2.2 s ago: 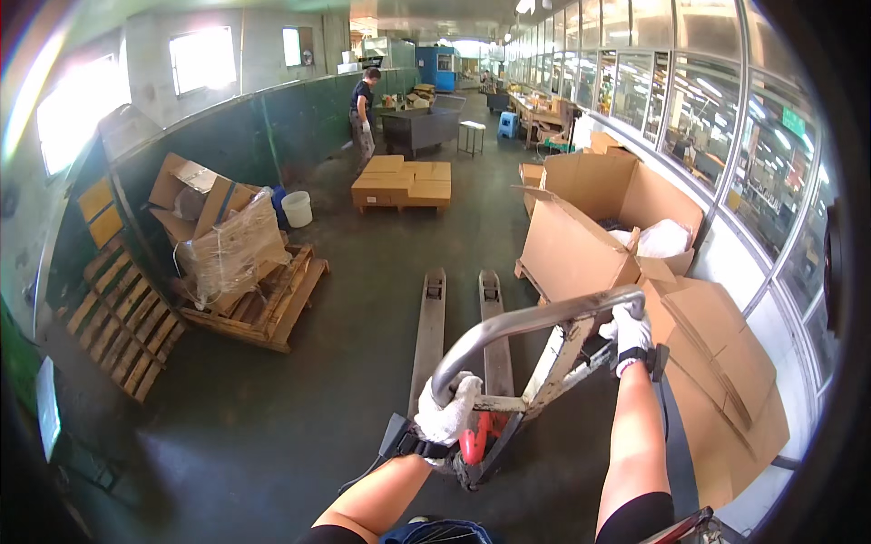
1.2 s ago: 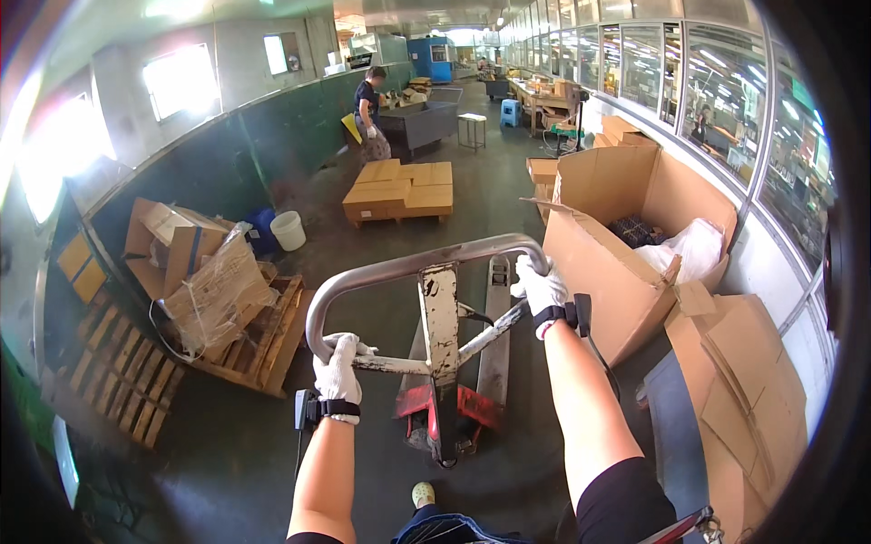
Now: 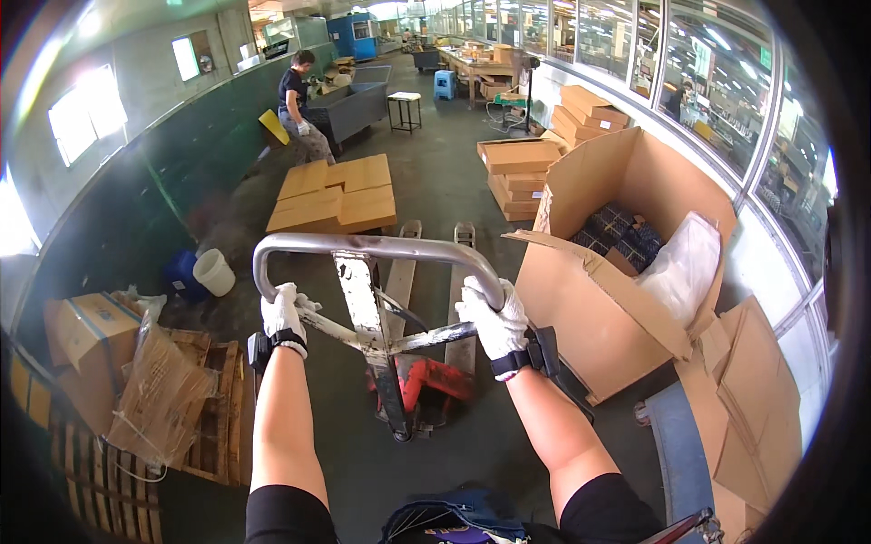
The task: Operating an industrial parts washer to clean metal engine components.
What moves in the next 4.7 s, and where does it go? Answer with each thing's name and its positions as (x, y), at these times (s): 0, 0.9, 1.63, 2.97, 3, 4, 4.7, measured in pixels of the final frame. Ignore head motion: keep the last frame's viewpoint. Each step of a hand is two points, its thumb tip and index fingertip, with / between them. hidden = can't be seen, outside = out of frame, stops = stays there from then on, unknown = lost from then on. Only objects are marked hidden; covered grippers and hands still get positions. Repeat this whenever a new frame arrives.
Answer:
manual pallet jack: (384, 347) (434, 223) (432, 182) (438, 150) (439, 148) (442, 136) (426, 118)
left hand: (292, 286)/(288, 288) (384, 171)/(384, 176) (394, 138)/(394, 142) (400, 125)/(400, 128) (398, 125)/(398, 126) (408, 112)/(409, 115) (390, 104)/(387, 107)
right hand: (468, 294)/(474, 282) (522, 166)/(526, 168) (511, 137)/(514, 140) (492, 117)/(493, 117) (490, 116)/(492, 116) (490, 103)/(492, 106) (461, 91)/(464, 93)

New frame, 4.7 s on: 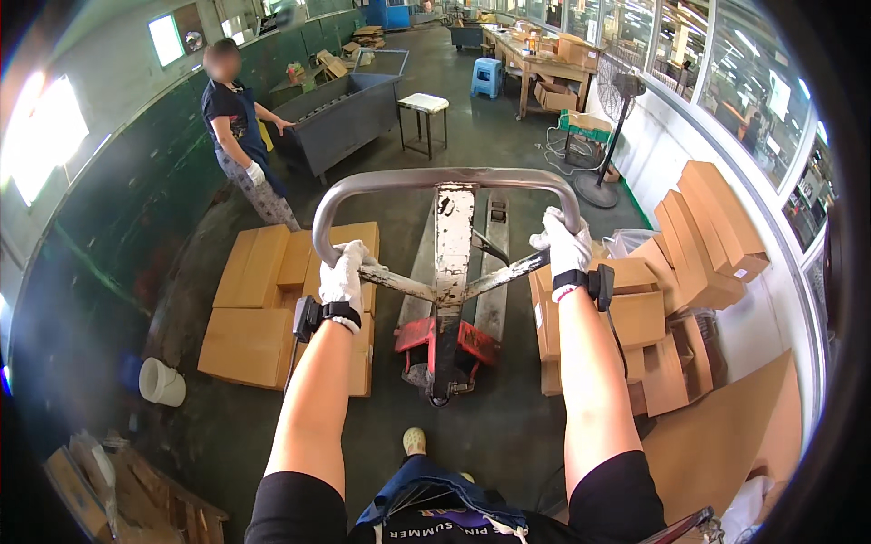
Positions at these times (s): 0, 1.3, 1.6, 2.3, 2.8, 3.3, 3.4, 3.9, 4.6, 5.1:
manual pallet jack: (449, 299) (449, 192) (452, 183) (490, 167) (478, 174) (472, 176) (468, 173) (459, 168) (482, 184) (476, 183)
left hand: (360, 245)/(357, 247) (393, 151)/(393, 152) (405, 140)/(405, 140) (336, 320)/(334, 326) (344, 361)/(339, 368) (399, 376)/(400, 385) (402, 382)/(401, 391) (384, 310)/(384, 319) (378, 326)/(374, 340) (367, 312)/(367, 324)
right hand: (548, 213)/(552, 215) (522, 149)/(525, 147) (525, 141)/(528, 140) (550, 107)/(554, 109) (537, 126)/(538, 120) (535, 125)/(533, 127) (534, 126)/(533, 128) (523, 130)/(525, 130) (547, 134)/(549, 136) (541, 137)/(542, 142)

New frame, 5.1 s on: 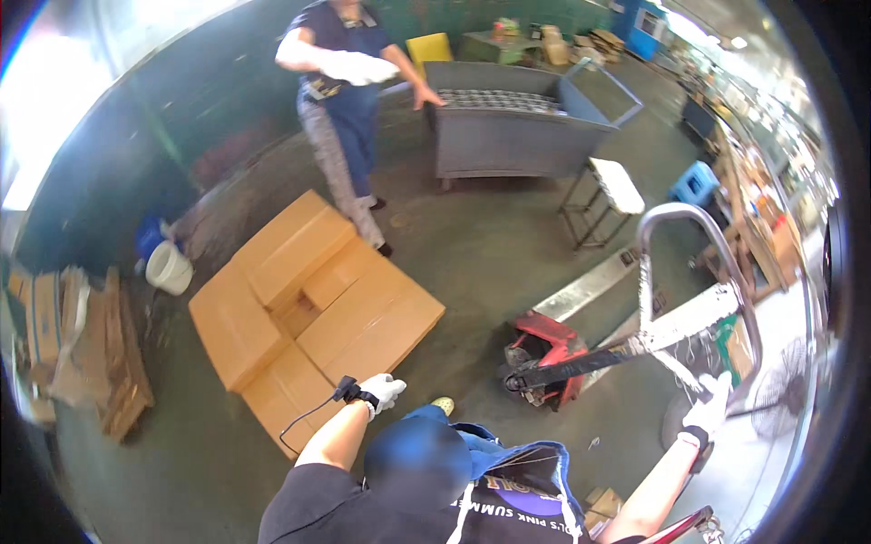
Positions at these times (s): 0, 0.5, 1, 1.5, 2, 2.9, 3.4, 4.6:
manual pallet jack: (630, 348) (640, 344) (654, 333) (661, 326) (678, 337) (728, 368) (740, 355) (752, 291)
left hand: (404, 385)/(396, 390) (591, 282)/(575, 220) (682, 214)/(676, 216) (710, 238)/(705, 234) (734, 262)/(728, 257) (756, 283)/(749, 281) (762, 291)/(757, 285) (760, 238)/(756, 234)
right hand: (728, 378)/(723, 379) (747, 358)/(750, 362) (736, 378)/(740, 386) (703, 394)/(720, 399) (731, 405)/(740, 412) (772, 405)/(770, 414) (788, 358)/(798, 352) (790, 272)/(790, 273)

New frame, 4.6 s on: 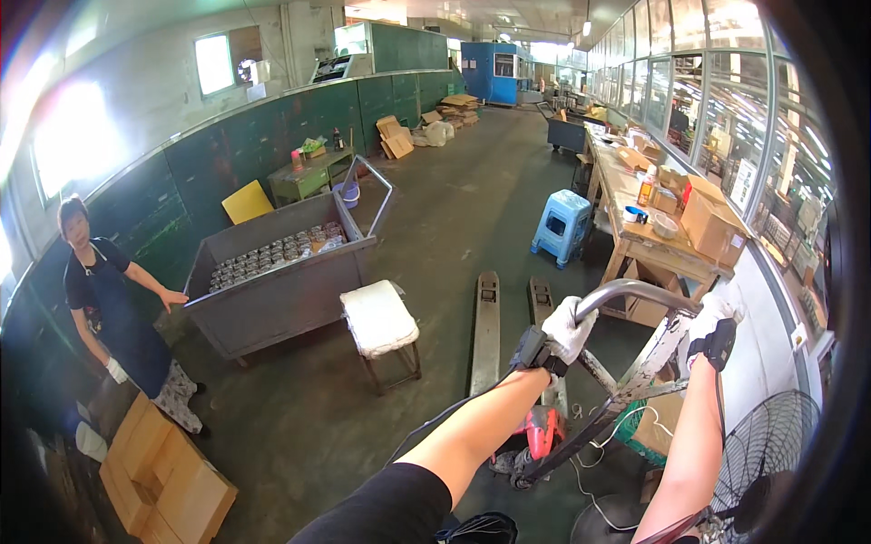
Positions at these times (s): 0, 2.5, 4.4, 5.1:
manual pallet jack: (606, 411) (540, 203) (472, 154) (469, 151)
left hand: (596, 311)/(586, 307) (510, 165)/(504, 169) (440, 131)/(436, 134) (434, 129)/(430, 134)
right hand: (706, 309)/(709, 307) (544, 148)/(544, 147) (475, 114)/(475, 115) (479, 115)/(479, 113)

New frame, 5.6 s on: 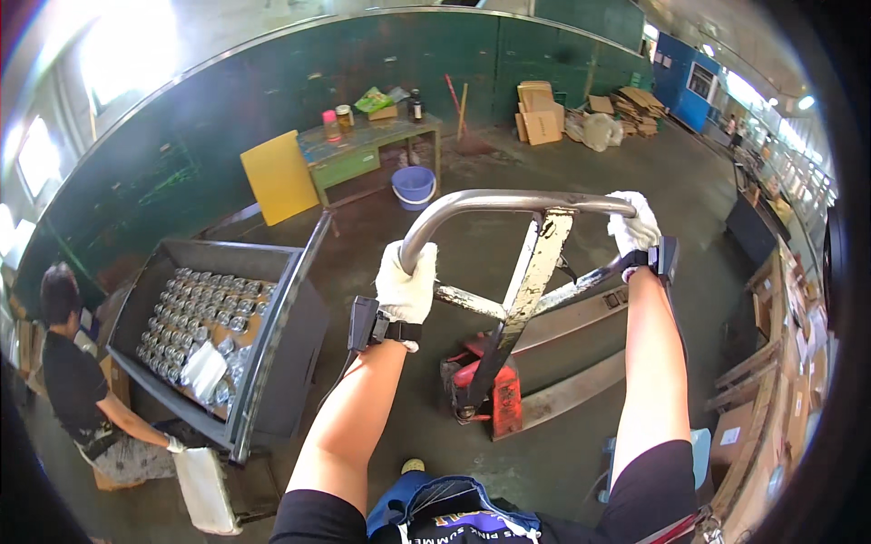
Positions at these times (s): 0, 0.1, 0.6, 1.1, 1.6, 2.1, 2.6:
manual pallet jack: (512, 324) (510, 316) (509, 271) (583, 263) (610, 259) (647, 292) (688, 314)
left hand: (430, 248)/(417, 251) (433, 237)/(422, 240) (473, 163)/(465, 166) (539, 166)/(533, 164) (630, 203)/(624, 201) (675, 234)/(669, 231) (701, 246)/(694, 245)
right hand: (612, 203)/(615, 198) (617, 209)/(619, 206) (605, 251)/(620, 250) (611, 260)/(623, 258) (637, 283)/(650, 288) (711, 339)/(724, 345) (748, 348)/(754, 357)

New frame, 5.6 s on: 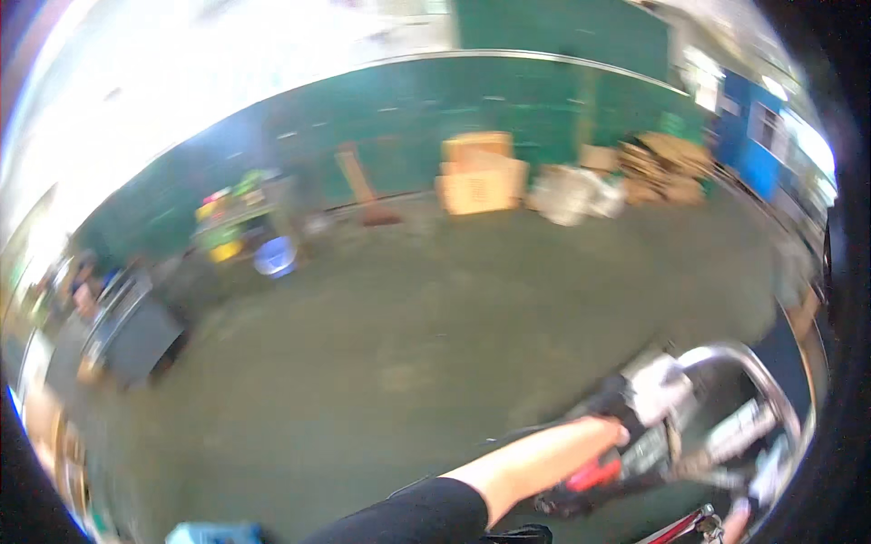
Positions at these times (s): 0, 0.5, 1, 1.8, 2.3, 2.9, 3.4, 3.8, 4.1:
manual pallet jack: (674, 462) (679, 457) (718, 391) (760, 328) (762, 286) (771, 266) (776, 247) (783, 242) (785, 239)
left hand: (686, 383)/(681, 377) (689, 375)/(684, 372) (715, 306)/(711, 301) (758, 273)/(753, 274) (755, 240)/(753, 242) (767, 226)/(765, 229) (770, 218)/(769, 219) (778, 215)/(777, 218) (780, 215)/(779, 217)
right hand: (777, 444)/(780, 443) (780, 449)/(781, 456) (787, 405)/(788, 411) (811, 339)/(809, 346) (802, 294)/(800, 299) (809, 283)/(809, 290) (807, 258)/(806, 263) (810, 253)/(808, 257) (810, 250)/(809, 254)

